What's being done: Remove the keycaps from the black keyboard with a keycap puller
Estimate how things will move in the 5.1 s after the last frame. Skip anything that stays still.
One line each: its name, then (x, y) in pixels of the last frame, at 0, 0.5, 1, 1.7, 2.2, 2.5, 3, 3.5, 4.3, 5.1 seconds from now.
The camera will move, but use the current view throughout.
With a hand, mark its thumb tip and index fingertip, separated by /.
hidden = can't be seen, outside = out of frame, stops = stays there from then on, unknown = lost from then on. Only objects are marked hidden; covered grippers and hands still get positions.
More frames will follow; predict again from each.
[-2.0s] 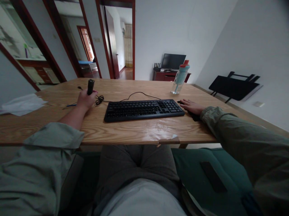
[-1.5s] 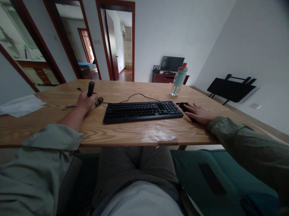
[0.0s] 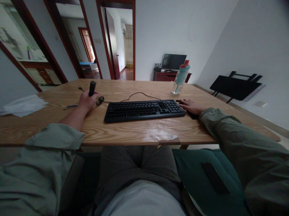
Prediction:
black stick-shaped keycap puller: (92, 90) (91, 90) (92, 90) (95, 90) (95, 89) (132, 92) (164, 94) (165, 95) (165, 107) (164, 103)
pile of black keycaps: (189, 110) (188, 110) (183, 105) (181, 102) (185, 104) stops
left hand: (98, 95)/(98, 95) (98, 95)/(98, 95) (98, 95)/(98, 95) (101, 95)/(101, 95) (102, 94)/(102, 94) (133, 98)/(133, 98) (136, 99)/(137, 97) (134, 101)/(134, 101) (148, 107)/(148, 106) (148, 107)/(149, 106)
right hand: (181, 107)/(176, 106) (183, 100)/(180, 97) (185, 114)/(179, 110) (181, 107)/(177, 103) (192, 94)/(194, 85) (162, 96)/(158, 89) (161, 91)/(163, 98) (162, 94)/(163, 96) (158, 109)/(160, 107) (156, 105)/(157, 105)

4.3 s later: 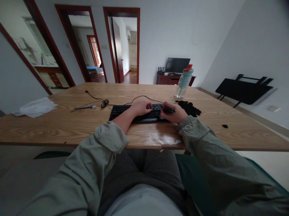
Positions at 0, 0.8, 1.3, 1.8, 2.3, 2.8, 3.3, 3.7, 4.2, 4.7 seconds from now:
black stick-shaped keycap puller: (168, 110) (167, 107) (164, 97) (163, 96) (162, 97) (163, 97) (163, 97) (165, 98) (167, 98) (168, 98)
right hand: (161, 113)/(163, 110) (159, 109)/(160, 108) (156, 104)/(159, 106) (156, 104)/(157, 106) (153, 107)/(156, 106) (155, 105)/(157, 106) (155, 104)/(157, 106) stops

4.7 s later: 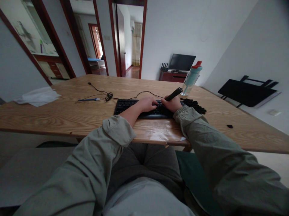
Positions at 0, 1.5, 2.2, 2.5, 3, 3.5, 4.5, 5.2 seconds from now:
black stick-shaped keycap puller: (173, 95) (181, 94) (159, 99) (156, 102) (153, 104) (148, 107) stops
single black keycap: (230, 126) (230, 126) (230, 126) (230, 126) (230, 126) (225, 125) (216, 122) (211, 120)
left hand: (156, 107)/(158, 105) (161, 101)/(159, 92) (146, 97)/(145, 95) (142, 101)/(141, 100) (141, 100)/(141, 100) (138, 99)/(139, 98) stops
right hand: (162, 100)/(163, 103) (162, 93)/(162, 101) (158, 106)/(159, 105) (159, 107)/(159, 107) (164, 107)/(165, 105) (204, 106)/(203, 107) (218, 125)/(213, 122) (208, 118)/(208, 119)

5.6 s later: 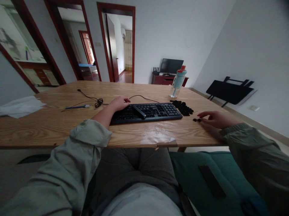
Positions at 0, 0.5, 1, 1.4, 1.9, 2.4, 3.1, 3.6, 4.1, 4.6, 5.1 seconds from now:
single black keycap: (199, 120) (198, 120) (197, 119) (197, 120) (197, 120) (193, 115) hidden hidden hidden hidden hidden
single black keycap: (195, 120) (195, 120) (194, 119) (193, 120) (193, 118) (191, 115) hidden hidden hidden hidden hidden
right hand: (200, 120)/(197, 118) (195, 122)/(194, 119) (194, 120)/(194, 120) (195, 121)/(193, 119) (196, 122)/(193, 119) (194, 119)/(190, 117) (195, 120)/(190, 117) (194, 116)/(192, 113) (199, 99)/(194, 100) unknown

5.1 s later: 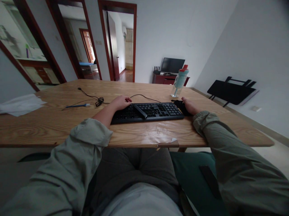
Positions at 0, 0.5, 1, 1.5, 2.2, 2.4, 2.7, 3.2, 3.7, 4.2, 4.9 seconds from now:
black stick-shaped keycap puller: (140, 111) (140, 111) (138, 108) (147, 101) (143, 105) (144, 104) (146, 102) (144, 104) (152, 101) stops
left hand: (130, 103)/(132, 102) (132, 98)/(133, 97) (133, 94)/(134, 93) (134, 95)/(135, 94) (132, 95)/(133, 93) (132, 95)/(133, 94) (132, 96)/(134, 95) (132, 96)/(134, 95) (133, 97)/(136, 93) (132, 101)/(137, 91) (133, 101)/(138, 99)
right hand: (182, 97)/(178, 102) (151, 105)/(149, 103) (135, 111)/(138, 114) (145, 103)/(145, 104) (143, 107)/(141, 108) (143, 106)/(142, 107) (145, 104)/(144, 105) (143, 106)/(142, 106) (152, 105)/(151, 98) (154, 107)/(151, 103) (153, 106)/(151, 101)

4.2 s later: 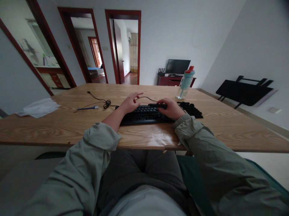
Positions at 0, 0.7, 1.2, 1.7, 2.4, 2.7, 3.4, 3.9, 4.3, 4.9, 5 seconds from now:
black stick-shaped keycap puller: (158, 106) (158, 104) (159, 104) (171, 106) (170, 101) (170, 102) (170, 102) (170, 103) (170, 102) (170, 103) (169, 105)
left hand: (138, 103)/(143, 93) (139, 103)/(143, 101) (139, 103)/(143, 100) (138, 103)/(142, 101) stops
right hand: (159, 109)/(157, 105) (159, 107)/(157, 103) (159, 107)/(158, 101) (173, 105)/(171, 104) (171, 98)/(170, 101) (170, 99)/(169, 102) (165, 106)/(165, 103) (165, 101)/(163, 100) (164, 103)/(165, 107) (162, 106)/(164, 109) (161, 108)/(163, 109)

